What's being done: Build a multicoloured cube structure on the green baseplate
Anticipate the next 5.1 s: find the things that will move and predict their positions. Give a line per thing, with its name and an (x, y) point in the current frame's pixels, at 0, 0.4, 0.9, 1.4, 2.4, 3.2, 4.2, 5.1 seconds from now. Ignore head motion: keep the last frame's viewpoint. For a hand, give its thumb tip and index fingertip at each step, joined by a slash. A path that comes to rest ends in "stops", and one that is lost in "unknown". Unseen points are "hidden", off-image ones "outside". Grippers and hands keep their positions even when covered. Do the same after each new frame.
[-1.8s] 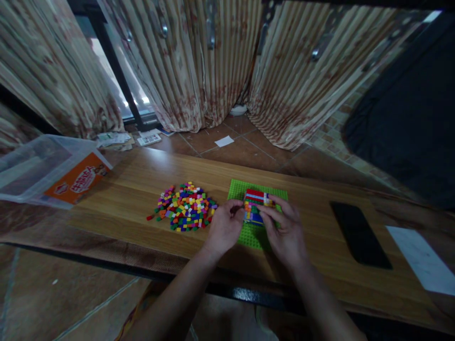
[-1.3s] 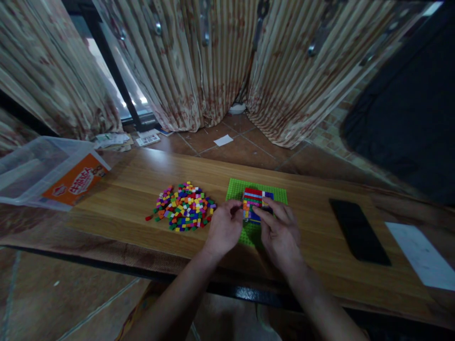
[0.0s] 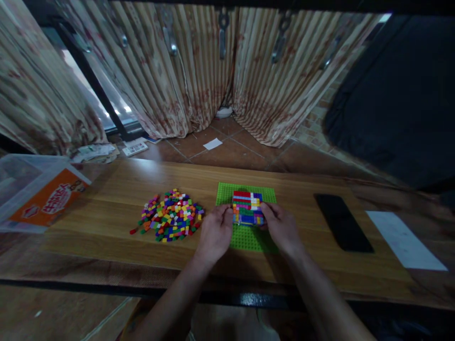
small yellow brick: hidden hidden hidden hidden (265, 200) (253, 208) (242, 212) (238, 210)
left hand: (230, 209)/(237, 210) (230, 215)/(237, 213) (203, 212)/(199, 215) (209, 211)/(207, 207) (226, 203)/(225, 200) (232, 212)/(236, 212) (231, 214)/(235, 212) (178, 211)/(183, 208)
right hand: (261, 204)/(255, 208) (259, 205)/(255, 208) (266, 198)/(262, 206) (274, 196)/(269, 197) (263, 206)/(263, 202) (257, 210)/(251, 207) (248, 212)/(243, 215) (255, 211)/(250, 209)

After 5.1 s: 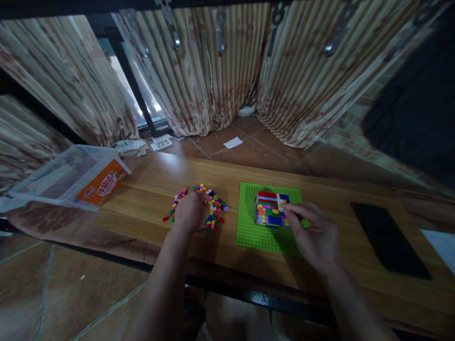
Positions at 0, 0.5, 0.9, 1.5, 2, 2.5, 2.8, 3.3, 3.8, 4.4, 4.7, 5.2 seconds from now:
small yellow brick: hidden hidden hidden (264, 214) (289, 209) (275, 213) stops
left hand: (205, 205)/(209, 202) (212, 205)/(214, 205) (210, 204)/(211, 204) (267, 219)/(266, 216) (253, 210)/(256, 209) (256, 213)/(261, 214) (258, 216)/(262, 216) (257, 217)/(262, 218) (214, 201)/(222, 199) (224, 208)/(229, 210) (250, 207)/(251, 207) (272, 215)/(270, 213)
right hand: (286, 213)/(280, 210) (285, 212)/(279, 210) (284, 213)/(278, 211) (272, 218)/(267, 212) (294, 212)/(290, 210) (280, 215)/(276, 216) (280, 216)/(274, 219) (279, 215)/(274, 220) (285, 216)/(280, 215) (286, 216)/(281, 214) (290, 214)/(287, 209) (271, 225)/(268, 218)

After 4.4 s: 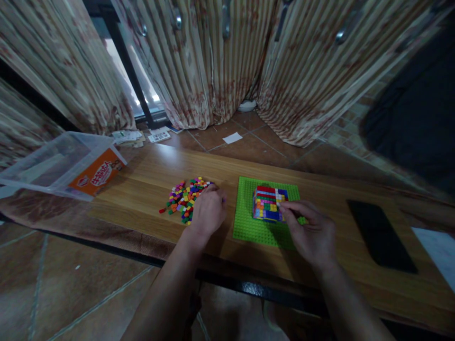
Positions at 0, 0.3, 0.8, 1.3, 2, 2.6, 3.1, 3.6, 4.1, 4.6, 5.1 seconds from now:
small light purple brick: hidden hidden (267, 212) (282, 206) (279, 207) stops
left hand: (221, 201)/(227, 203) (248, 200)/(249, 200) (270, 208)/(268, 207) (258, 203)/(260, 204) (258, 206)/(259, 207) (254, 206)/(257, 208) (220, 186)/(220, 185) (186, 196)/(191, 191) (172, 213)/(183, 208) (179, 208)/(184, 205) (254, 215)/(258, 211)
right hand: (283, 210)/(279, 208) (288, 208)/(285, 202) (268, 218)/(266, 211) (285, 209)/(281, 204) (282, 211)/(279, 205) (280, 207)/(276, 210) (298, 201)/(295, 198) (297, 203)/(294, 200) (291, 205)/(288, 203) (290, 203)/(287, 202) (252, 215)/(251, 205)

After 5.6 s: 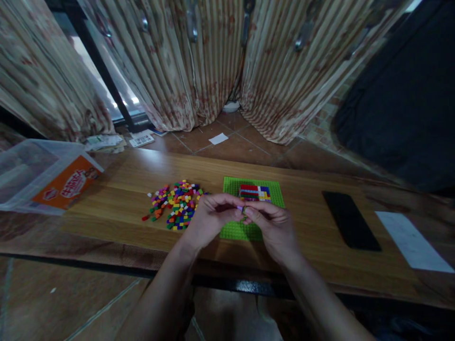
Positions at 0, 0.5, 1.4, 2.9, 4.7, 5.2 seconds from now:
small light purple brick: (240, 209) (201, 192) (230, 213) (263, 205) stops
small lime green brick: (245, 211) (209, 219) hidden hidden hidden hidden
left hand: (248, 213)/(247, 208) (206, 192)/(204, 188) (234, 213)/(235, 202) (240, 210)/(245, 207) unknown
right hand: (245, 210)/(244, 206) (209, 224)/(205, 217) (232, 215)/(224, 211) (265, 206)/(262, 205) (215, 219)/(206, 220) (207, 216)/(204, 213)

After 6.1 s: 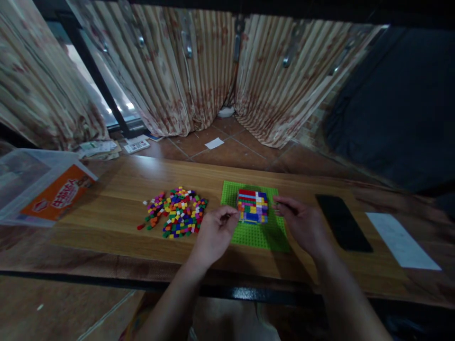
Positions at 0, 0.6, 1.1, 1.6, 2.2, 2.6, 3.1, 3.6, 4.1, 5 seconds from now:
small pinkish purple brick: (274, 202) (264, 210) (264, 209) hidden hidden hidden hidden hidden hidden hidden
left hand: (239, 216)/(242, 222) (238, 214)/(241, 219) (237, 214)/(240, 220) (235, 215)/(240, 217) (238, 220)/(241, 214) (241, 224)/(244, 211) (243, 226)/(243, 211) (238, 222)/(240, 209) (157, 209)/(162, 208) (165, 203)/(168, 201)
right hand: (277, 204)/(272, 201) (267, 213)/(261, 212) (266, 214)/(261, 208) (266, 205)/(267, 207) (260, 205)/(264, 207) (268, 198)/(262, 208) (266, 199)/(262, 205) (265, 200)/(262, 204) stops

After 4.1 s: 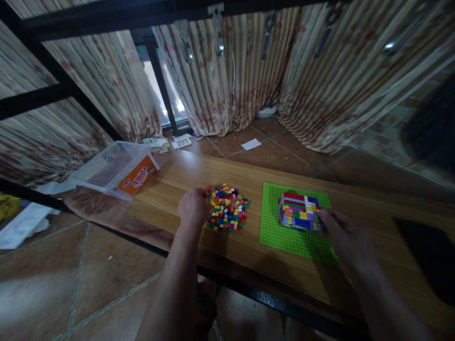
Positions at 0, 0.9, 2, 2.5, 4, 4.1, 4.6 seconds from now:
left hand: (204, 199)/(207, 199) (211, 195)/(213, 194) (301, 218)/(296, 217) (291, 213)/(287, 211) (291, 223)/(289, 209) (291, 224)/(288, 208) (293, 230)/(290, 207)
right hand: (319, 212)/(314, 212) (316, 211)/(312, 209) (338, 215)/(338, 209) (319, 220)/(314, 213) (320, 208)/(316, 215) (329, 206)/(319, 215) (321, 212)/(318, 219)

